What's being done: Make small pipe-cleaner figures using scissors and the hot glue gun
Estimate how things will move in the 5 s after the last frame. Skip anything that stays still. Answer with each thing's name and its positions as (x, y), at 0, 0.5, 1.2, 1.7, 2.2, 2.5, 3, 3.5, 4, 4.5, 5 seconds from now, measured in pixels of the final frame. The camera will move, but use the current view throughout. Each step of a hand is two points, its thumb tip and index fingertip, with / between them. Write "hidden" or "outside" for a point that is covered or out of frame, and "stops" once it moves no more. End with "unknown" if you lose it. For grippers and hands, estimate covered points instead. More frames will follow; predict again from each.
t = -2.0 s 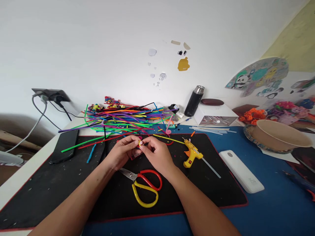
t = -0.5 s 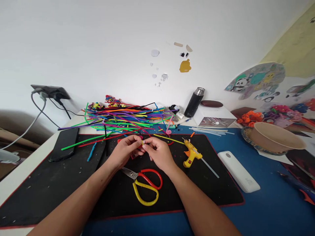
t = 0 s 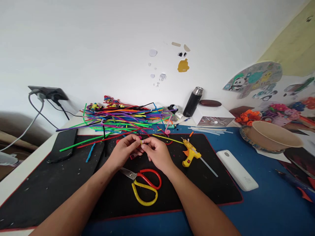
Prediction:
small red and yellow pipe-cleaner figure part: (141, 143) (142, 143) (142, 143) (140, 141) (138, 141) (130, 134) (129, 133) (131, 133) (129, 133) (133, 135) (138, 140)
left hand: (143, 140)/(140, 143) (143, 142)/(140, 144) (143, 142)/(142, 142) (140, 142)/(140, 141) (138, 139)/(138, 139) (130, 132)/(131, 133) (128, 131)/(130, 133) (129, 132)/(131, 134) (128, 132)/(131, 134) (132, 134)/(135, 136) (137, 139)/(139, 140)
right hand: (142, 145)/(142, 145) (142, 145)/(142, 146) (142, 144)/(143, 146) (141, 145)/(141, 144) (141, 144)/(141, 144) (147, 136)/(147, 140) (162, 131)/(160, 130) (161, 129)/(160, 129) (141, 143)/(143, 145) (140, 144)/(142, 145) (142, 144)/(143, 143)

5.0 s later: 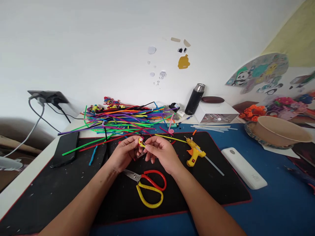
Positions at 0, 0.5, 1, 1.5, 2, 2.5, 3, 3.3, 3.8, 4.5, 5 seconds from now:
small red and yellow pipe-cleaner figure part: (141, 141) (142, 143) (143, 144) (143, 144) (143, 144) (143, 144) (144, 144) (143, 144) (143, 144) (153, 155) (149, 157)
short yellow pipe-cleaner piece: (143, 146) (143, 145) (144, 146) (144, 146) (144, 146) (144, 146) (144, 147) (144, 146) (144, 146) (153, 138) (147, 144)
left hand: (140, 141)/(142, 141) (141, 142)/(143, 143) (142, 143)/(144, 143) (142, 143)/(144, 144) (142, 144)/(144, 143) (142, 143)/(144, 143) (142, 144)/(144, 143) (142, 143)/(144, 143) (142, 144)/(144, 143) (152, 155)/(153, 155) (147, 147)/(148, 147)
right hand: (145, 146)/(146, 144) (146, 145)/(149, 144) (146, 145)/(148, 143) (146, 145)/(148, 144) (146, 145)/(148, 144) (146, 144)/(148, 144) (146, 145)/(148, 144) (146, 145)/(148, 144) (146, 145)/(148, 144) (156, 138)/(157, 137) (149, 142)/(151, 142)

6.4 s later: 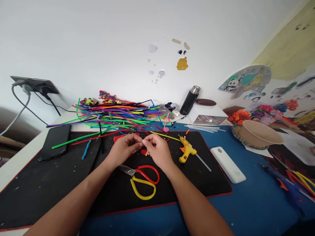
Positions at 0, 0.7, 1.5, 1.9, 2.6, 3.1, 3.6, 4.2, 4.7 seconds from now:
scissors with red and yellow handles: (139, 178) (139, 177) (128, 204) (162, 160) (145, 148) (147, 153) (146, 155) stops
short yellow pipe-cleaner piece: (143, 141) (133, 131) (120, 123) (123, 125) (127, 126) (132, 130) (132, 130) (133, 132) (135, 134)
left hand: (145, 144)/(143, 144) (135, 133)/(134, 133) (122, 125)/(120, 123) (126, 127)/(124, 125) (127, 127)/(126, 127) (132, 132)/(129, 130) (136, 134)/(130, 131) (137, 135)/(131, 132) (138, 135)/(132, 132)
right hand: (144, 140)/(144, 142) (144, 182)/(141, 176) (134, 209)/(129, 193) (165, 157)/(150, 154) (143, 144)/(133, 142) (137, 149)/(136, 151) (135, 154)/(135, 154) (136, 157)/(137, 152) (136, 157)/(138, 153)

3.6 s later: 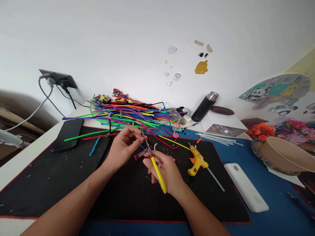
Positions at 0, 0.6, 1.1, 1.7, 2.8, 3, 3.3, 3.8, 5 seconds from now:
scissors with red and yellow handles: (154, 162) (154, 162) (155, 162) (171, 162) (160, 169) (159, 169) (157, 169) (156, 168) (148, 174)
short yellow pipe-cleaner piece: (142, 133) (143, 136) (145, 138) hidden (152, 145) (152, 144) (151, 145) (150, 145) hidden
left hand: (146, 138)/(140, 134) (147, 140)/(141, 135) (148, 140)/(142, 136) (144, 135)/(143, 134) (151, 146)/(149, 149) (149, 147)/(148, 150) (149, 147)/(148, 150) (148, 146)/(146, 151) (146, 140)/(142, 146)
right hand: (142, 160)/(142, 159) (142, 163)/(143, 156) (143, 162)/(145, 158) (161, 156)/(159, 160) (151, 167)/(151, 166) (150, 168)/(150, 166) (147, 169)/(149, 169) (147, 169)/(148, 167) (138, 172)/(138, 172)

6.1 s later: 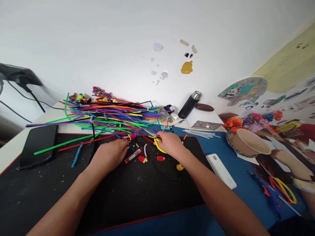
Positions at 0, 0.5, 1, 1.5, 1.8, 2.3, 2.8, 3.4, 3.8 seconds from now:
scissors with red and yellow handles: (156, 140) (157, 142) (161, 143) stops
yellow hot glue gun: (182, 163) (182, 163) (182, 163) (192, 159) (193, 159) (196, 157) (198, 154) (213, 156) (216, 166)
left hand: (127, 147)/(128, 145) (133, 144)/(133, 145) (135, 146)/(133, 147) (136, 144)/(135, 145) (146, 156)/(146, 159) (155, 168)/(156, 168) (180, 166)/(177, 165) (187, 167)/(183, 166) (186, 180)/(182, 181)
right hand: (157, 142)/(158, 137) (160, 139)/(158, 137) (180, 154)/(179, 156) (181, 163)/(185, 163) (178, 161)/(179, 158) (178, 163)/(180, 161) (183, 165)/(180, 160) (195, 165)/(187, 165) (194, 162)/(183, 162)

